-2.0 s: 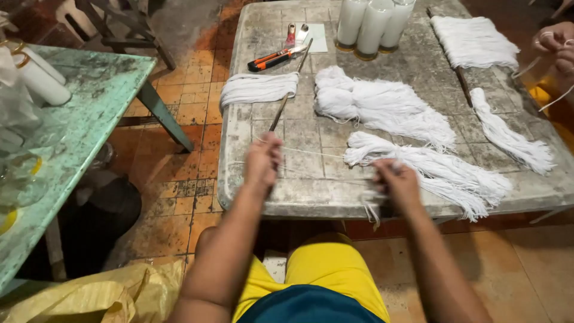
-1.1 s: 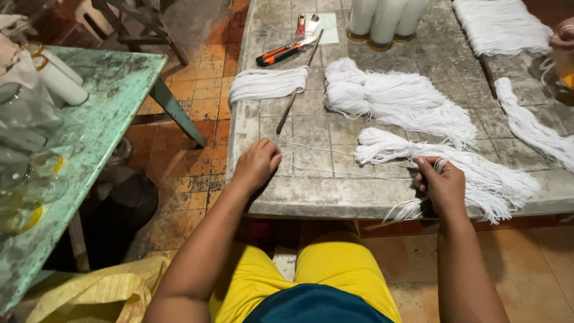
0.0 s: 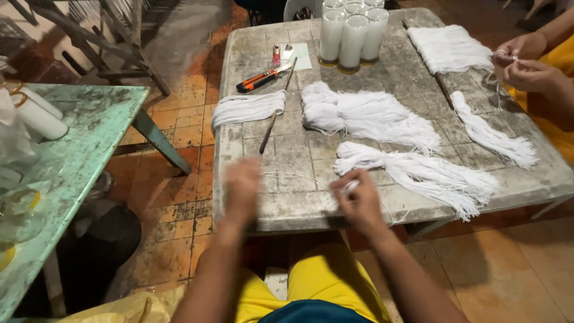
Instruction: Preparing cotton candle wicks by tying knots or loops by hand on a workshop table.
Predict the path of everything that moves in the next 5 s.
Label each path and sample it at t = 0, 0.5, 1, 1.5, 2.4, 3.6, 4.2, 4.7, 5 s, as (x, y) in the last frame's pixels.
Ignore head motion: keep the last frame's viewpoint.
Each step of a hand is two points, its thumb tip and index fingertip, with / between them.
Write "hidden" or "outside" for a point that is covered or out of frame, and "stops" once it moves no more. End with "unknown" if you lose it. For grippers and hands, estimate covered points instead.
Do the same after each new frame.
bunch of looped white wicks: (353, 188) (348, 193) (326, 216) (348, 193) (378, 204) (403, 161) (324, 171) (363, 204) (383, 209)
white cotton strand: (296, 176) (280, 179) (268, 187) (317, 193) (307, 212) hidden hidden hidden hidden
white cotton strand: hidden hidden hidden hidden hidden (254, 153) (263, 185) (301, 193) (312, 200)
left hand: (263, 172)/(270, 171) (323, 193)/(323, 188) (317, 189)/(316, 186) (320, 191)/(320, 190) (365, 215)/(364, 210) (156, 141)/(158, 152) (312, 149)/(310, 149) (284, 153)/(284, 148) (267, 159)/(268, 155)
right hand: (333, 191)/(333, 190) (324, 188)/(322, 184) (318, 192)/(317, 192) (326, 189)/(327, 187) (377, 178)/(382, 167) (387, 159)/(389, 145) (307, 176)/(306, 163) (364, 171)/(364, 173) (379, 175)/(381, 178)

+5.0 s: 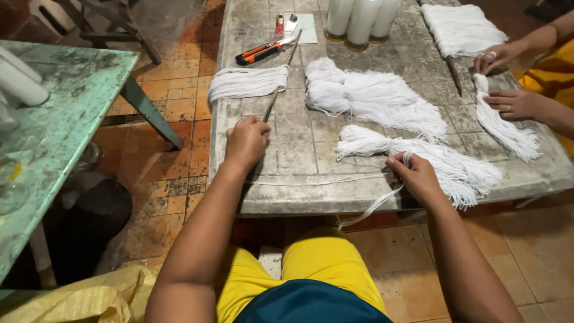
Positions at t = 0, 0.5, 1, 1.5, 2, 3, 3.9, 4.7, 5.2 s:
bunch of looped white wicks: (386, 196) (397, 200) (400, 198) (409, 200) (447, 212) (398, 205) (393, 213) (339, 180) (334, 185)
white cotton strand: (314, 183) (334, 173) (319, 163) (324, 145) (334, 160) (312, 183) (316, 184) (267, 178) (263, 182)
white cotton strand: hidden (309, 144) (290, 143) (312, 144) (276, 149) stops
left hand: (268, 138)/(269, 134) (284, 169)/(281, 167) (273, 76)/(274, 83) (322, 137)/(322, 137) (306, 115)/(305, 111) (221, 172)/(223, 171) (249, 173)/(247, 172) (317, 176)/(322, 162) (323, 190)/(322, 184)
right hand: (385, 161)/(386, 164) (401, 152)/(400, 155) (398, 154)/(398, 155) (420, 147)/(420, 151) (419, 174)/(416, 178) (384, 175)/(384, 177) (387, 172)/(384, 182) (313, 183)/(314, 178) (316, 189)/(323, 200)

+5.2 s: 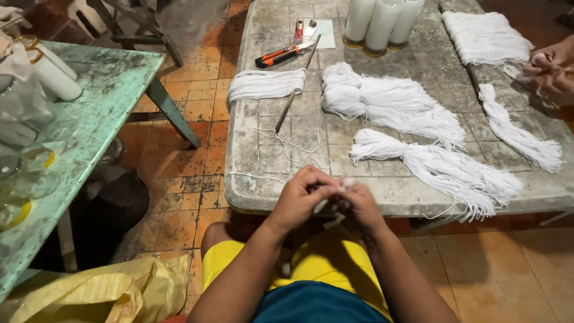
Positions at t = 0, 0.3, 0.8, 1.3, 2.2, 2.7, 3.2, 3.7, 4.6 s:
bunch of looped white wicks: (347, 185) (345, 197) (361, 183) (356, 188) (447, 188) (388, 185) (401, 199) (408, 205) (411, 205)
white cotton strand: (278, 179) (272, 194) (323, 182) (333, 183) hidden hidden hidden hidden hidden
white cotton strand: (291, 145) (291, 145) (291, 145) (291, 145) (302, 153) (316, 167) (338, 159) (329, 159) (361, 215)
left hand: (336, 189)/(336, 183) (328, 177)/(326, 172) (331, 183)/(331, 183) (337, 185)/(335, 178) (312, 164)/(308, 155) (325, 170)/(330, 163) (271, 155)/(269, 162) (308, 175)/(314, 162) (287, 239)/(285, 245)
right hand: (329, 189)/(335, 200) (332, 184)/(332, 182) (336, 179)/(337, 176) (362, 171)/(359, 180) (511, 167)/(536, 157) (330, 177)/(327, 177) (412, 173)/(410, 175) (419, 169)/(416, 170) (423, 171)/(428, 176)

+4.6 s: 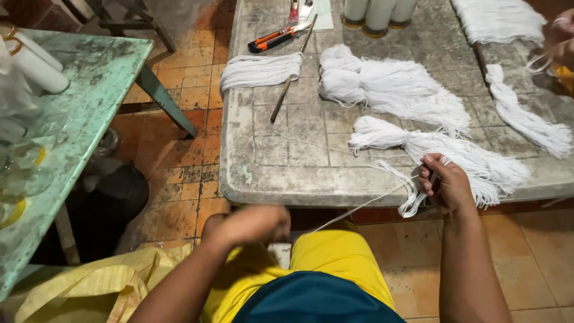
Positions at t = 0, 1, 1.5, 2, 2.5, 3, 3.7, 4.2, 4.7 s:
bunch of looped white wicks: (411, 193) (418, 196) (393, 187) (390, 183) (362, 183) (368, 187) (365, 190) (461, 190) (422, 144)
white cotton strand: (359, 206) (341, 144) (279, 166) (270, 170) (267, 180) (330, 182) (333, 189) (411, 199) hidden
left hand: (283, 231)/(281, 238) (267, 138)/(260, 135) (328, 175)/(338, 168) (330, 178)/(329, 173) (325, 176)/(323, 170) (331, 184)/(328, 179) (336, 183)/(336, 178) (355, 214)/(357, 215) (354, 157)/(347, 155)
right hand: (425, 158)/(429, 163) (446, 160)/(446, 163) (328, 181)/(328, 176) (337, 175)/(334, 176) (334, 182)/(333, 181) (337, 182)/(337, 178) (347, 200)/(340, 207) (536, 159)/(514, 140) (399, 143)/(419, 117)

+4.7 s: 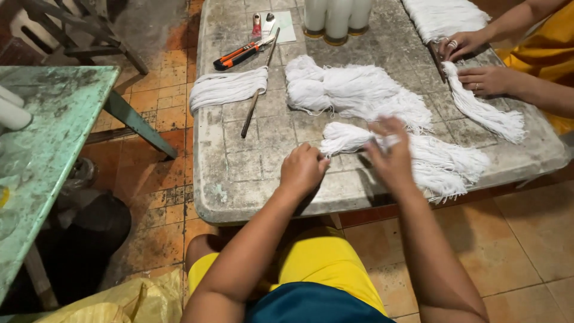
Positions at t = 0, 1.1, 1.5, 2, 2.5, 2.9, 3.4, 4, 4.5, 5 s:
bunch of looped white wicks: (387, 144) (369, 185) (367, 184) (369, 183) (370, 183) (370, 184) (371, 184) (371, 185) (398, 161) (446, 190)
white cotton strand: hidden (292, 167) (264, 157) (265, 156) (265, 157) (266, 157) (265, 157) (265, 156) (275, 141) (291, 158)
white cotton strand: hidden hidden hidden hidden hidden hidden hidden hidden (248, 140) (154, 122)
left hand: (327, 163)/(320, 162) (294, 143)/(293, 145) (294, 148)/(294, 150) (293, 149)/(294, 149) (294, 149)/(295, 149) (302, 153)/(297, 151) (304, 157)/(304, 156) (304, 157)/(300, 157) (178, 146)/(190, 143) (211, 84)/(210, 91)
right hand: (366, 145)/(382, 119) (304, 155)/(303, 148) (295, 160)/(295, 157) (300, 158)/(301, 156) (303, 157)/(304, 154) (305, 157)/(304, 153) (307, 152)/(307, 154) (307, 150)/(309, 154) (428, 128)/(428, 129) (447, 149)/(438, 154)

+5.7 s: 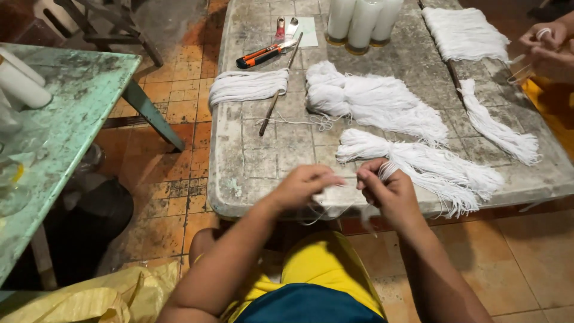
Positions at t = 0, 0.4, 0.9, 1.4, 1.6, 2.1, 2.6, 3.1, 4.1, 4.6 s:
bunch of looped white wicks: (372, 205) (377, 206) (394, 205) (392, 207) (387, 206) (393, 206) (410, 197) (346, 182) (344, 186) (354, 181)
white cotton strand: (332, 193) (313, 172) (320, 175) (313, 178) (303, 178) (308, 180) (318, 175) (273, 181) (312, 174) (323, 178)
left hand: (339, 183)/(344, 183) (260, 176)/(251, 179) (259, 167)/(260, 163) (245, 173)/(242, 172) (234, 181)/(230, 180) (234, 184)/(232, 185) (240, 183)/(232, 164) (314, 164)/(326, 157) (318, 171)/(316, 166) (323, 176)/(324, 175)
right hand: (364, 173)/(362, 174) (365, 173)/(368, 174) (386, 160)/(384, 162) (377, 166)/(378, 170) (367, 176)/(372, 178) (382, 172)/(380, 185) (408, 161)/(411, 164) (324, 180)/(324, 177) (326, 176)/(326, 174) (331, 176)/(333, 172)

